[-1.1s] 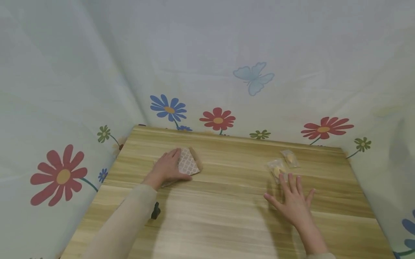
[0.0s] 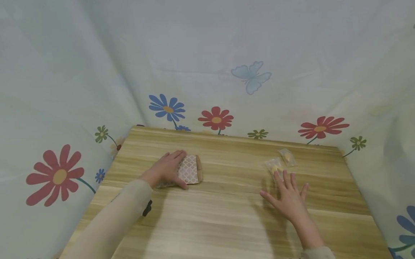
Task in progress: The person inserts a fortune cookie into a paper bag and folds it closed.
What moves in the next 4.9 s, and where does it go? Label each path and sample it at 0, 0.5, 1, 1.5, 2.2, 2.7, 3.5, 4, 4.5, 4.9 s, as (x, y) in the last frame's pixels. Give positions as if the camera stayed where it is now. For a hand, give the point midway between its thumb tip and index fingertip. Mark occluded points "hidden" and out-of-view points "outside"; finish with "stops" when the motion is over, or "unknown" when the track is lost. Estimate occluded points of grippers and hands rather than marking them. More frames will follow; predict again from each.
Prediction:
patterned paper bag: (185, 170) (186, 170) (189, 166) (194, 169) (207, 172) (210, 174) (214, 173) (216, 173) stops
wrapped fortune cookie: (275, 168) (275, 168) (275, 168) (275, 168) (275, 169) (274, 169) (257, 159) (238, 162) (234, 165) (232, 167)
left hand: (183, 168) (183, 168) (186, 165) (192, 168) (205, 170) (208, 172) (212, 172) (214, 171) stops
right hand: (263, 180) (261, 181) (265, 178) (276, 164) (274, 163) (270, 167) (253, 159) (234, 163) (231, 167) (231, 169)

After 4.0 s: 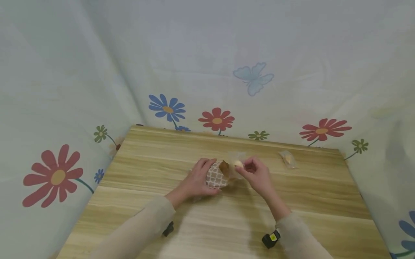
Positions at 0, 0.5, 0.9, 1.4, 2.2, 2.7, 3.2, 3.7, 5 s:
patterned paper bag: (216, 176) (216, 174) (217, 174) (218, 175) (220, 173) (221, 172) stops
wrapped fortune cookie: (239, 165) (234, 169) (233, 171) (231, 172) (227, 164) hidden hidden hidden hidden
right hand: (235, 166) (231, 170) (231, 172) (228, 171) (226, 163) (231, 161) (231, 164) (231, 161) (277, 153)

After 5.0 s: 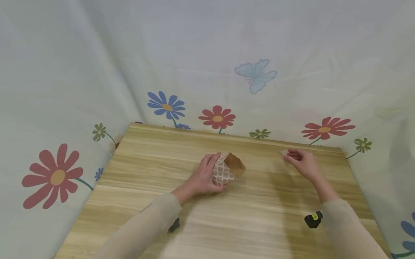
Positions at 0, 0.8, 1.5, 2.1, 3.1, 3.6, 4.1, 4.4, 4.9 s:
wrapped fortune cookie: (288, 156) (289, 157) (289, 158) (284, 157) (248, 157) (245, 161) (240, 163) (239, 166) (239, 166)
right hand: (279, 152) (288, 152) (285, 155) (279, 156) (242, 160) (240, 163) (240, 165) stops

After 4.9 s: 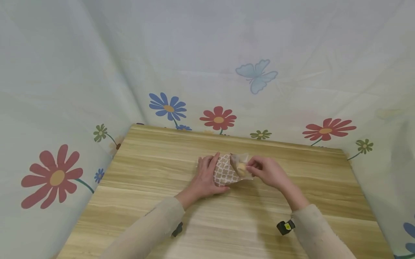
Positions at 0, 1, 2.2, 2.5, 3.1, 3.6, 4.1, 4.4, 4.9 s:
patterned paper bag: (225, 171) (227, 172) (226, 178) (227, 177) (227, 183) (226, 184) (228, 180) (228, 183) (228, 184)
left hand: (220, 169) (221, 169) (221, 161) (220, 160) (221, 166) stops
right hand: (242, 169) (236, 160) (236, 164) (237, 163) (236, 165) (237, 161) (243, 165) (239, 166) (238, 168)

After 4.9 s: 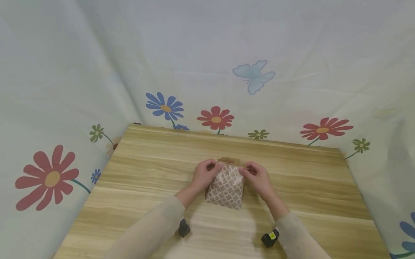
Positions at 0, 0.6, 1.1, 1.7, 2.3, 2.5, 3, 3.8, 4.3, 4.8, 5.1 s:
right hand: (236, 168) (239, 166) (238, 166) (240, 166) (242, 164) (242, 165) (242, 165) (235, 161) (225, 165) stops

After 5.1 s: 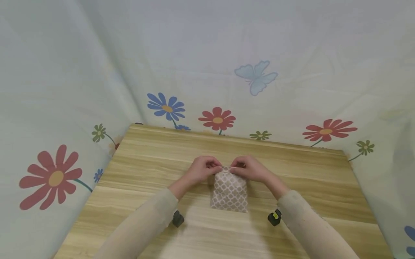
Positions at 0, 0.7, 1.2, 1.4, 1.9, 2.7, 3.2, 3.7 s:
right hand: (225, 169) (230, 172) (231, 175) (234, 175) stops

